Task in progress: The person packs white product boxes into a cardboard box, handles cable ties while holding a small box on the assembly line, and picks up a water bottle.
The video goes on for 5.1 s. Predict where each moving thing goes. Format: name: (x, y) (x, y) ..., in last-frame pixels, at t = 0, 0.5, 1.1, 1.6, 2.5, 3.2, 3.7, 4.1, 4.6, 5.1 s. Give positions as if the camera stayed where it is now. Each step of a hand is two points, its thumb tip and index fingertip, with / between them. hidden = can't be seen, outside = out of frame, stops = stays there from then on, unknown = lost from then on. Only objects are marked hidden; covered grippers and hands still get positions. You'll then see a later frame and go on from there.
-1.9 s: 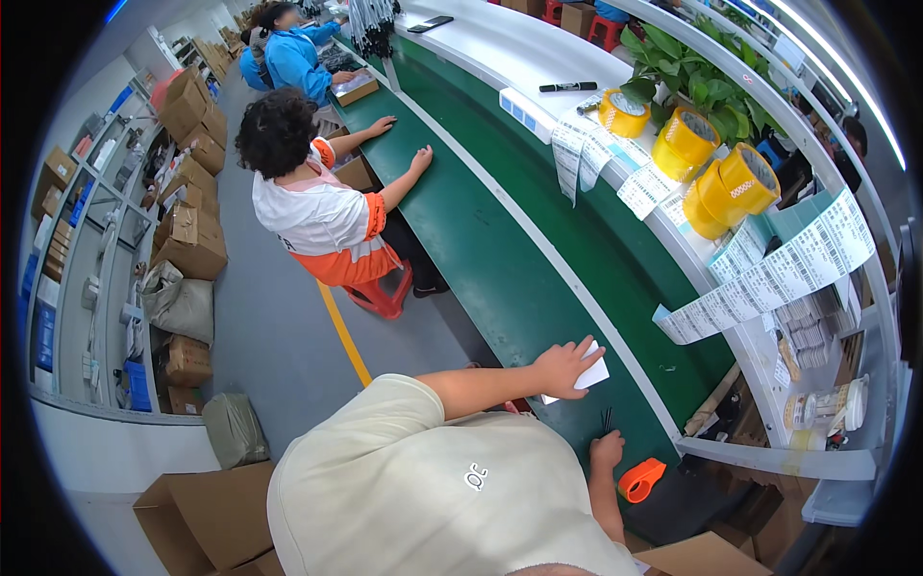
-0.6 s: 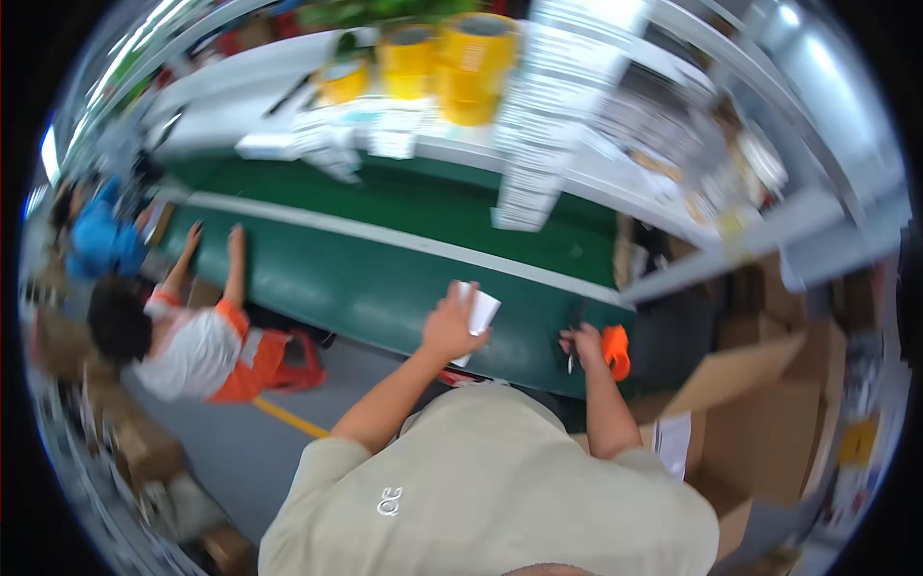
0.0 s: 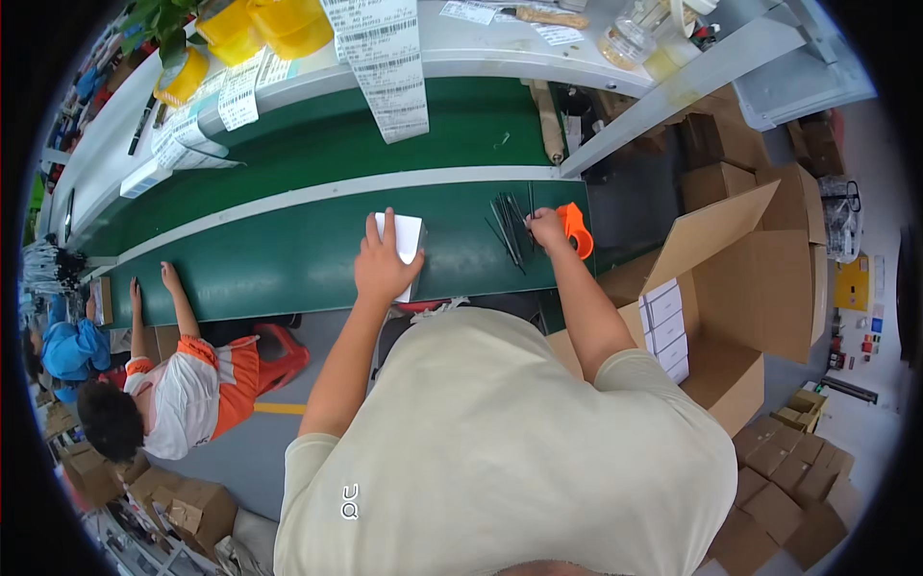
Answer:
bundle of black cable ties: (511, 228) (504, 234) (491, 235) (490, 234) (480, 237) (502, 219) (530, 228) stops
right hand: (526, 222)/(528, 222) (509, 238)/(524, 228) (504, 247)/(506, 240) (502, 248)/(505, 239) (497, 241)/(498, 239) (510, 231)/(511, 223) (521, 221)/(518, 222) (530, 213)/(526, 213) stops

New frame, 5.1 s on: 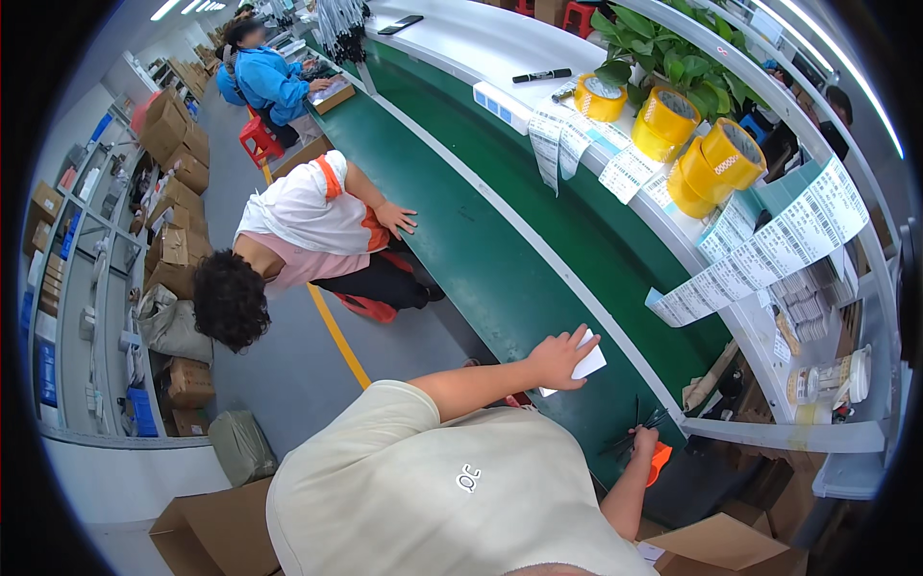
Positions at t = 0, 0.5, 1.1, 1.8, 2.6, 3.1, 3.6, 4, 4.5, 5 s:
bundle of black cable ties: (633, 431) (631, 430) (622, 431) (623, 413) (599, 407) (607, 412) (623, 417) (605, 412) (611, 417) (615, 428)
right hand: (639, 426)/(639, 425) (637, 431)/(638, 429) (638, 431)/(638, 427) (601, 423)/(624, 428) (603, 428)/(610, 423) (606, 430)/(614, 427) (614, 424)/(620, 428) (602, 427)/(603, 429) (609, 423)/(619, 420) (620, 415)/(612, 422)

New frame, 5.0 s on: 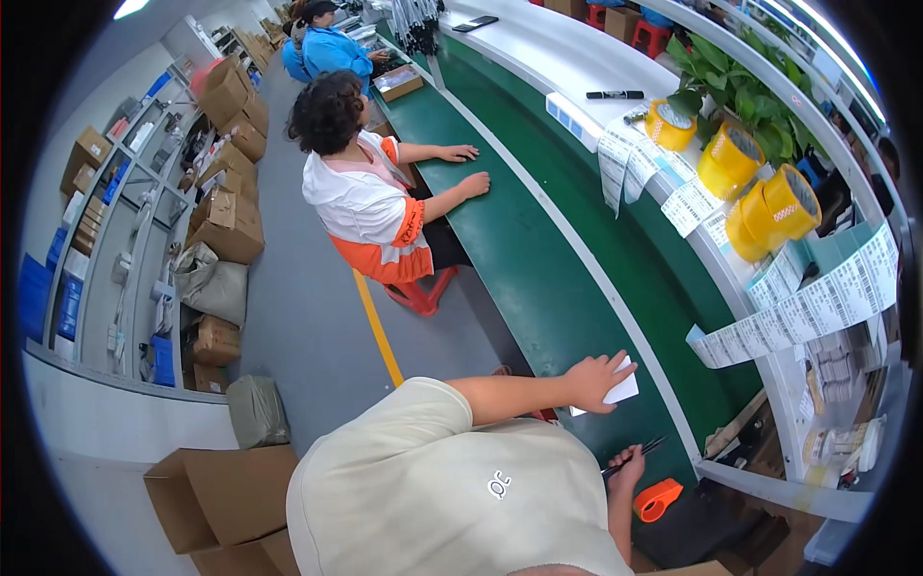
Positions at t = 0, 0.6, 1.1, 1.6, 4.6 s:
bundle of black cable ties: (633, 456) (662, 459) (659, 463) (642, 468) (644, 464)
right hand: (640, 445)/(631, 450) (671, 446)/(655, 453) (665, 450)/(652, 454) (641, 452)/(636, 457) (648, 450)/(640, 458)

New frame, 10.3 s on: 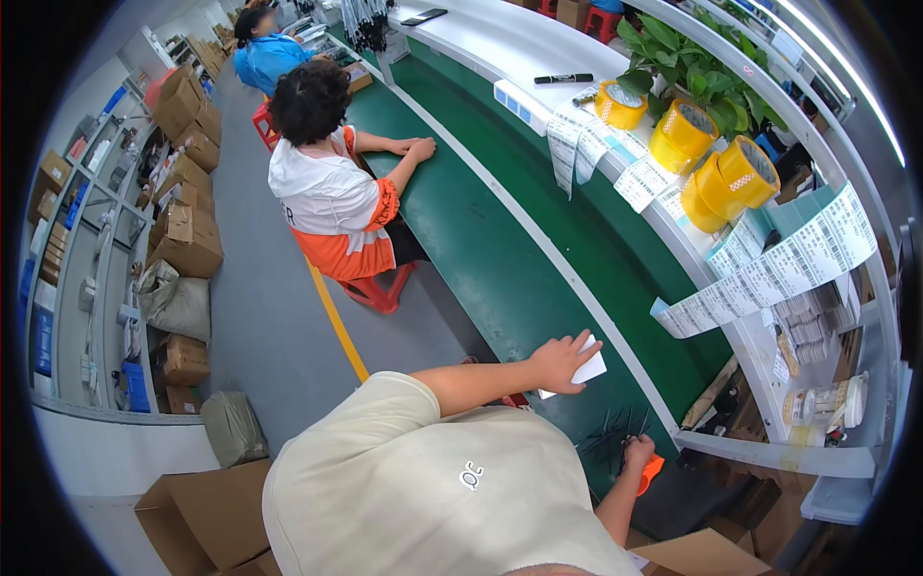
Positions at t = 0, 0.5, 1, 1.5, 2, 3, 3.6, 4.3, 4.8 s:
bundle of black cable ties: (620, 436) (614, 435) (612, 432) (612, 433) (609, 427) (609, 412) (603, 411) (599, 406) (594, 407)
right hand: (632, 437)/(631, 435) (633, 439)/(629, 433) (634, 435)/(631, 432) (634, 433)/(631, 432) (617, 431)/(635, 434) (601, 434)/(608, 430) stops

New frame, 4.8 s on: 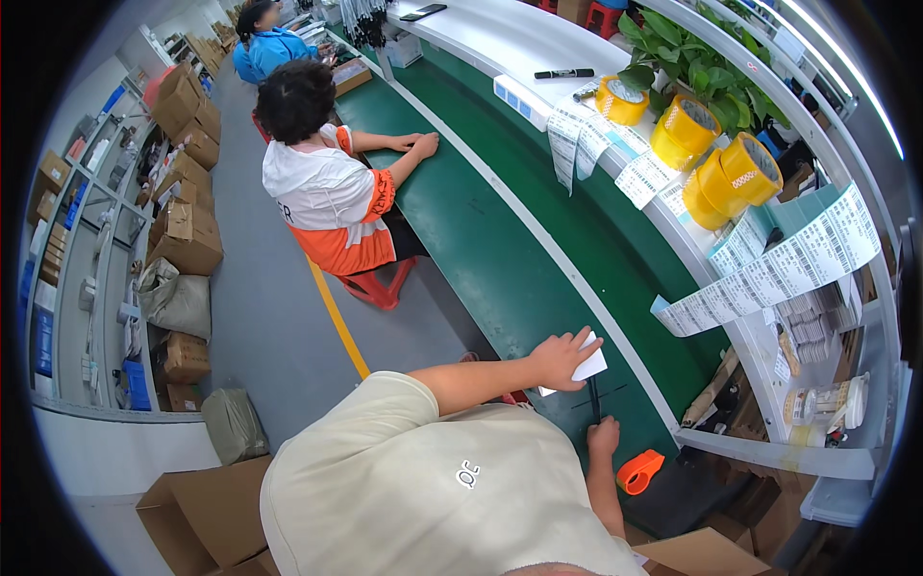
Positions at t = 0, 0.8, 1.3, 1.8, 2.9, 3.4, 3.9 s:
bundle of black cable ties: (594, 403) (593, 407) (596, 410) (603, 404) (618, 425) stops
right hand: (601, 427)/(604, 424) (600, 426)/(603, 421) (599, 426)/(602, 421) (603, 421)/(607, 424) (614, 412)/(611, 415) stops

